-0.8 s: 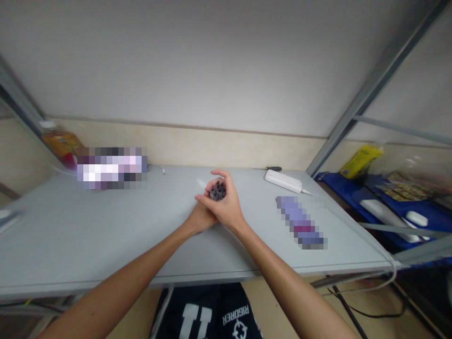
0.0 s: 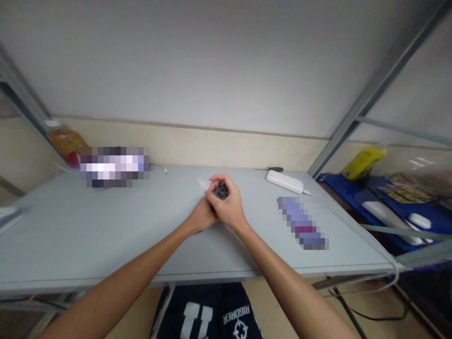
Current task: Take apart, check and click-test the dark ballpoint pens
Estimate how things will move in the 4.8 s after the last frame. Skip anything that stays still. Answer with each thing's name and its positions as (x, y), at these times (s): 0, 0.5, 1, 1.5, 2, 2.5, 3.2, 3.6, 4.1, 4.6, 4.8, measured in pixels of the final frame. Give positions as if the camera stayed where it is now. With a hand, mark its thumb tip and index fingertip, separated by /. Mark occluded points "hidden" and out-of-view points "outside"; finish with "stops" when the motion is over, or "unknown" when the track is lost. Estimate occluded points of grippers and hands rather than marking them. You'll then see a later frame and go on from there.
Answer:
bunch of dark ballpoint pens: (221, 192) (220, 194) (218, 192) (219, 192) (219, 196) (216, 202) (195, 200) (174, 192) (178, 194) (174, 199) (173, 198)
left hand: (228, 210)/(230, 191) (227, 210)/(228, 192) (223, 202)/(229, 192) (224, 201)/(229, 192) (224, 210)/(225, 197) (223, 208)/(220, 199) (200, 204)/(194, 199) (179, 197)/(171, 194) (191, 201)/(173, 186) (188, 195)/(174, 185) (181, 189)/(175, 186)
right hand: (209, 192)/(211, 182) (206, 194)/(209, 183) (204, 192)/(215, 172) (202, 192)/(214, 173) (212, 186)/(217, 187) (215, 185)/(218, 188) (212, 189)/(218, 184) (220, 197)/(223, 189) (218, 202)/(219, 192) (206, 212)/(201, 197) (188, 216)/(180, 202)

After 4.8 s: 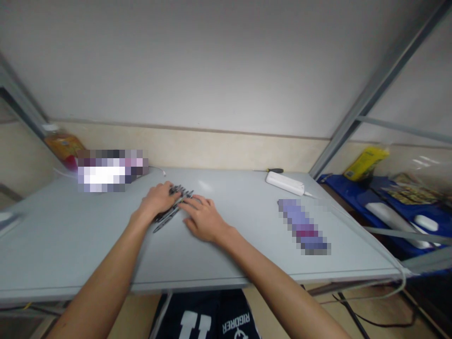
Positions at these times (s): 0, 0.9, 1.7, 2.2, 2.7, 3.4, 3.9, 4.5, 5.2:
bunch of dark ballpoint pens: (172, 202) (173, 198) (172, 202) (173, 202) (172, 200) (172, 197) (171, 197) (161, 202) (159, 201)
dark ballpoint pen: (168, 218) (175, 217) (180, 216) (185, 213) (189, 210) (210, 207) stops
left hand: (180, 192)/(173, 188) (181, 198)/(177, 189) (180, 201)/(185, 190) (182, 205)/(185, 191) (174, 203)/(182, 188) (179, 203)/(179, 186) (184, 199)/(178, 186) (185, 195)/(183, 187) (183, 193)/(178, 183)
right hand: (186, 220)/(178, 206) (188, 215)/(188, 215) (191, 215)/(189, 215) (194, 212)/(190, 211) (198, 209)/(197, 208) (218, 207)/(216, 207) stops

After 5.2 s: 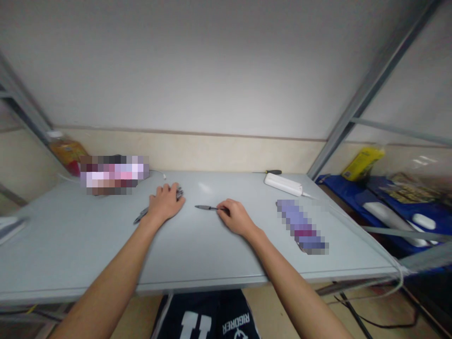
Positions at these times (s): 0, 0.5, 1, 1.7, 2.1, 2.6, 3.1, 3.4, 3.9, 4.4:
bunch of dark ballpoint pens: (160, 204) (170, 199) (160, 208) stops
dark ballpoint pen: (213, 208) (213, 208) (224, 209) (223, 219) (223, 214) (227, 207) (226, 203) (228, 204) (226, 200) (226, 199)
left hand: (183, 196)/(178, 186) (187, 198)/(179, 182) (220, 210)/(220, 211) (215, 215)/(216, 219) (218, 214)/(218, 214) (222, 204)/(222, 209) (218, 203)/(218, 201) (216, 199)/(215, 201) (213, 196)/(212, 198) (212, 195)/(210, 198)
right hand: (220, 211)/(217, 211) (220, 210)/(217, 210) (231, 210)/(228, 217) (222, 221)/(225, 227) (230, 212)/(228, 214) (232, 206)/(234, 208) (232, 206)/(232, 206) (232, 208)/(235, 203) (240, 200)/(238, 204) (241, 199)/(238, 204)

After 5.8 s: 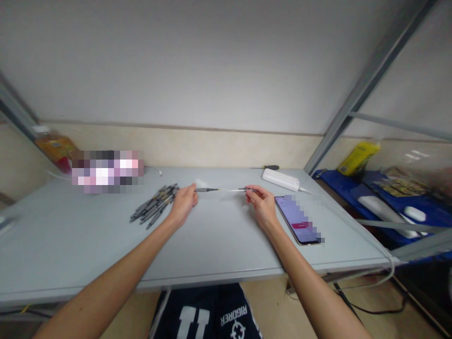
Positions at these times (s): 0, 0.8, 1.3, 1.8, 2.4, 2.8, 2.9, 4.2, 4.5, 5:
dark ballpoint pen: (217, 189) (217, 189) (219, 192) (223, 193) (223, 193) (224, 194) (224, 195) (224, 199) (224, 200) (226, 197)
left hand: (197, 183)/(191, 197) (197, 183)/(192, 197) (201, 185)/(196, 200) (206, 188)/(202, 200) (207, 191)/(203, 192) (208, 191)/(204, 193) (208, 191)/(204, 193) (210, 194)/(204, 196) (211, 195)/(206, 197) (215, 199)/(210, 200)
right hand: (247, 191)/(246, 188) (246, 191)/(245, 188) (239, 194)/(238, 190) (237, 196)/(235, 197) (236, 197)/(236, 190) (237, 195)/(236, 193) (235, 198)/(235, 193) (233, 202)/(232, 207) (235, 202)/(232, 209) (237, 196)/(234, 203)

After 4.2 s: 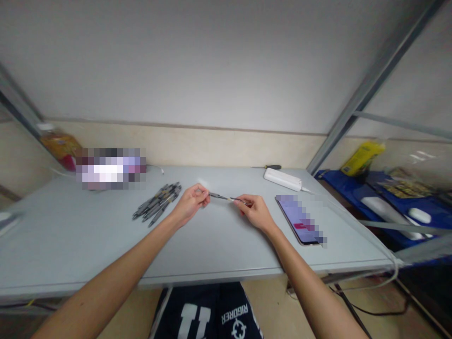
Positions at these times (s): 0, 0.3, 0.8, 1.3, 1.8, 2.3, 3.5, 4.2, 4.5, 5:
dark ballpoint pen: (226, 198) (225, 199) (228, 196) (226, 203) (227, 209) (227, 205) (235, 198) (232, 193) stops
left hand: (212, 192)/(206, 195) (213, 194)/(207, 196) (217, 198)/(212, 199) (224, 199)/(216, 206) (226, 207)/(221, 211) (223, 205)/(221, 207) (229, 213)/(225, 211) (225, 206)/(223, 210) (222, 205)/(221, 209) (222, 205)/(220, 208)
right hand: (235, 201)/(233, 207) (237, 201)/(234, 208) (239, 196)/(236, 202) (232, 202)/(232, 202) (228, 204)/(233, 211) (230, 206)/(234, 206) (245, 186)/(239, 188) (245, 174)/(239, 179) stops

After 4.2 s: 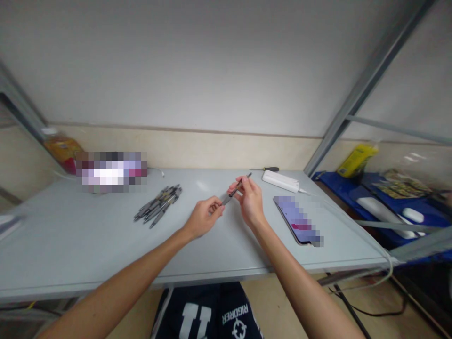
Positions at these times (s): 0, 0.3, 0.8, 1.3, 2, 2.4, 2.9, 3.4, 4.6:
dark ballpoint pen: (232, 194) (231, 194) (230, 194) (231, 193) (247, 191) (248, 194) stops
left hand: (225, 207)/(223, 211) (222, 207)/(221, 210) (221, 207)/(220, 210) (221, 206)/(220, 209) (223, 208)/(222, 208) (215, 198)/(213, 205) (212, 199)/(209, 207) stops
right hand: (244, 176)/(238, 180) (245, 177)/(239, 182) (244, 178)/(238, 184) (243, 178)/(238, 183) (266, 165)/(258, 181) (261, 164)/(259, 181) (252, 167)/(255, 181) (252, 168)/(255, 182) (259, 166)/(258, 182)

